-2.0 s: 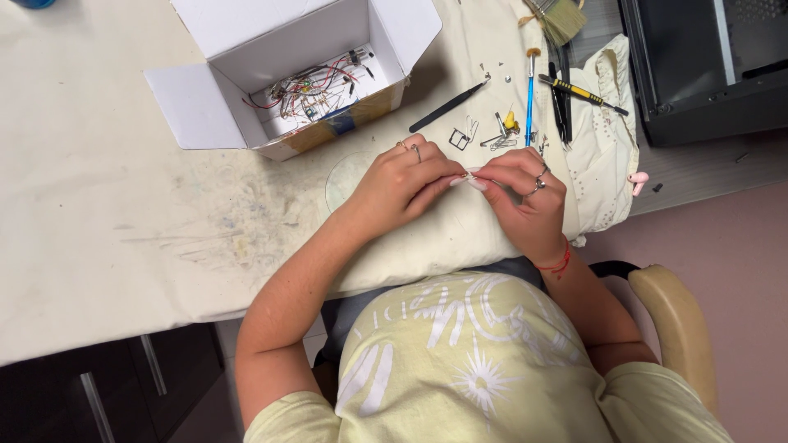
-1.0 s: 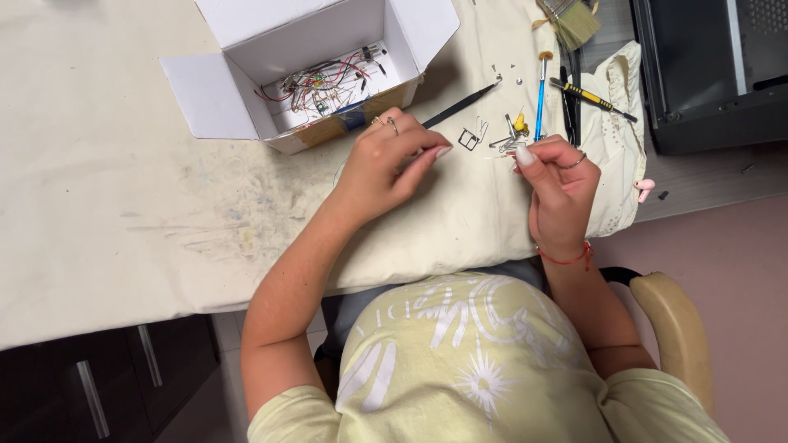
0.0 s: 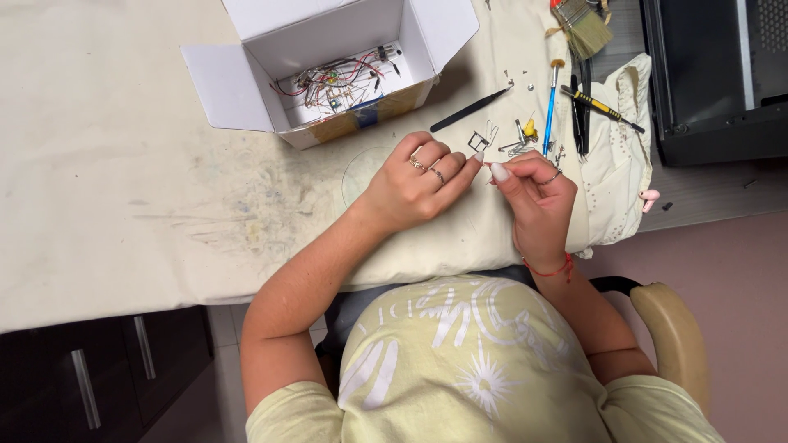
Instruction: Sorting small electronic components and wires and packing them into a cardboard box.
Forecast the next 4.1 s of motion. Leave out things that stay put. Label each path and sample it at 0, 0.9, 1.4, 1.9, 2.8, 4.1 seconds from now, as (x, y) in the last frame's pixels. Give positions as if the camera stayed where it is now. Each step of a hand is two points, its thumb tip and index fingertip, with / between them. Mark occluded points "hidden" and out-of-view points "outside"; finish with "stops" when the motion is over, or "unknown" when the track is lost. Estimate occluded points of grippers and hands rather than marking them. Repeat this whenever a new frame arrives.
left hand: (475, 163)/(473, 163) (426, 141)/(434, 131) (326, 58)/(328, 46) (370, 86)/(378, 72) (410, 108)/(414, 102) (423, 117)/(428, 111)
right hand: (498, 165)/(499, 178) (550, 155)/(543, 160) (623, 138)/(618, 145) (553, 154)/(553, 140) (524, 160)/(538, 158) (525, 143)/(531, 141)

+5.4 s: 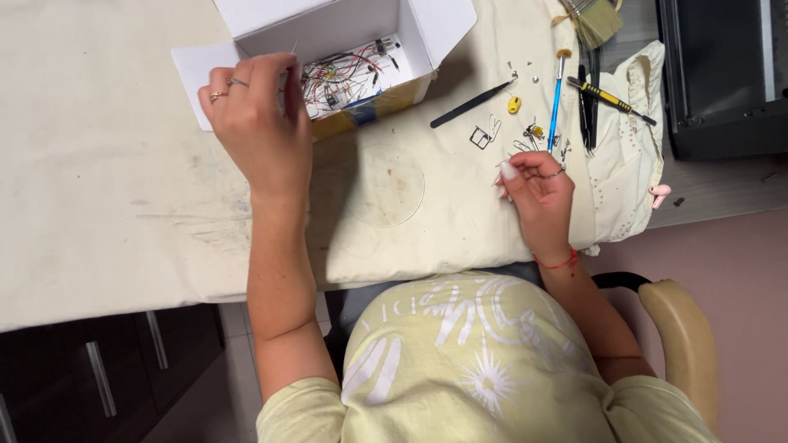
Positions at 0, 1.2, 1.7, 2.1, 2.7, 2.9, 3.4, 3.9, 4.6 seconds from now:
thin wire-lead component: hidden (522, 154) (540, 143) (542, 137) (506, 160) (474, 184) stops
left hand: (279, 69)/(293, 67) (381, 100)/(392, 87) (427, 125)/(443, 120) (431, 125)/(446, 121) (456, 156)/(463, 141) (471, 192)/(469, 187) (476, 180)/(461, 198) stops
right hand: (506, 168)/(508, 167) (527, 158)/(536, 157) (541, 152)/(547, 143) (548, 145)/(548, 135) (514, 164)/(518, 156) (476, 185)/(479, 177) (478, 188)/(467, 186) (485, 181)/(469, 185) (473, 193)/(472, 202)

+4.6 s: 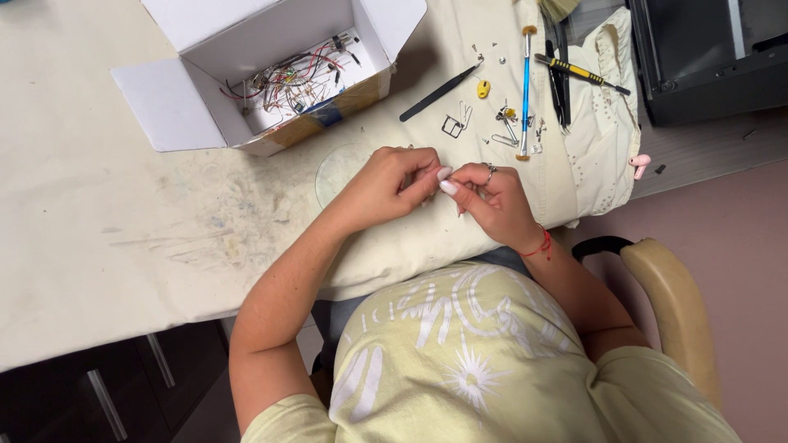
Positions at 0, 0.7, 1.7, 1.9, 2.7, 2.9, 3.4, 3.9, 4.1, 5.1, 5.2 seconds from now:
thin wire-lead component: (446, 177) (341, 105) hidden hidden hidden hidden hidden hidden hidden hidden hidden
silver SIM ejector pin: (465, 114) (465, 114) (465, 114) (465, 114) (465, 114) (465, 114) (465, 114) (465, 114) (465, 114) (496, 93) (496, 89)
left hand: (442, 173)/(430, 192) (331, 122)/(334, 121) (297, 118)/(309, 85) (431, 172)/(432, 160) (441, 191)/(436, 213) (394, 142)/(404, 143) (315, 82)/(300, 66) (349, 96)/(319, 73) (351, 105)/(325, 80) (407, 178)/(421, 168) (393, 179)/(409, 168)
right hand: (447, 186)/(447, 196) (510, 138)/(506, 129) (509, 139)/(512, 137) (463, 181)/(468, 166) (443, 211)/(469, 190) (450, 204)/(474, 159) (475, 172)/(501, 138) (468, 138)/(474, 121) (463, 134)/(467, 109) (491, 103)/(500, 82) (486, 103)/(496, 83)

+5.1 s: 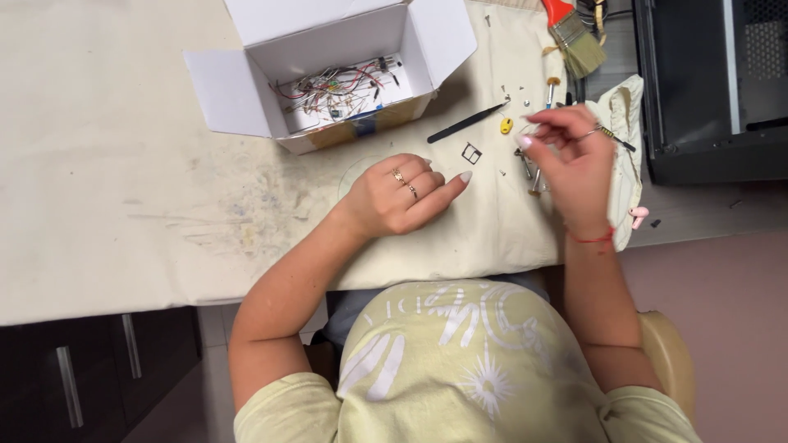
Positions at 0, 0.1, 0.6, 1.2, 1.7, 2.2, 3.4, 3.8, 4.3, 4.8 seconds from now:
black SIM card tray: (472, 154) (472, 154) (472, 154) (472, 154) (472, 154) (469, 162) hidden (294, 109) (299, 116) (299, 116)
silver SIM ejector pin: (527, 128) (532, 123) (351, 65) hidden hidden hidden hidden hidden hidden hidden
left hand: (446, 188)/(458, 181) (434, 186)/(448, 179) (467, 217)/(455, 183) (468, 213)/(444, 183) (461, 201)/(438, 179) (455, 189)/(438, 176) (469, 207)/(426, 203) (470, 205)/(429, 199) (443, 183)/(418, 169) (445, 173)/(424, 163)
right hand: (521, 136)/(532, 119) (520, 135)/(532, 118) (348, 79)/(351, 59) (301, 100)/(281, 86) (455, 75)/(470, 54) (477, 166)/(475, 150) (322, 89)/(309, 99) (301, 92)/(297, 88) (530, 81)/(537, 67) (506, 142)/(512, 127)

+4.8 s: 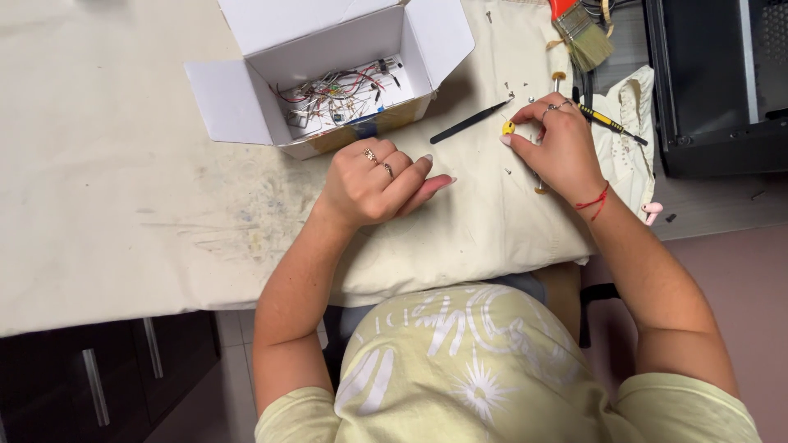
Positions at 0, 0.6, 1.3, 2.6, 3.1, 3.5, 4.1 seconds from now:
white cardboard box: (339, 75) (339, 75) (339, 75) (339, 75) (340, 78) (324, 82) (345, 92)
round yellow component: (508, 128) (451, 171) (434, 174) (417, 87) (406, 62) stops
left hand: (443, 174)/(423, 164) (148, 223)/(132, 215) outside (236, 208)/(131, 114) (306, 168)/(230, 64) (306, 182)/(271, 130) (318, 190)/(274, 96)
right hand: (511, 138)/(517, 122) (455, 176)/(458, 156) (438, 174)/(439, 159) (430, 98)/(424, 82) (600, 87)/(602, 83) (557, 153)/(560, 137) (528, 177)/(537, 172)

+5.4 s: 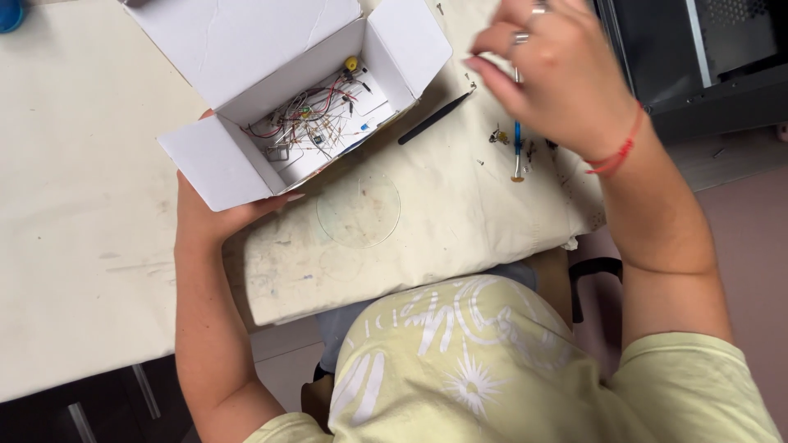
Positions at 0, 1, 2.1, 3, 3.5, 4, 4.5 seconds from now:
blue precision screwdriver: (517, 127) (515, 91) (506, 78) stops
left hand: (293, 197)/(228, 115) (291, 202)/(235, 132) (286, 207)/(242, 148) (276, 202)/(252, 170) (274, 203)/(250, 171) (282, 210)/(240, 155) (279, 209)/(241, 156)
right hand: (468, 57)/(481, 54) (533, 139)/(541, 140) (524, 177)/(524, 160) (393, 83)/(390, 73) (516, 107)/(519, 100) (538, 153)/(541, 135) (527, 153)/(532, 145)

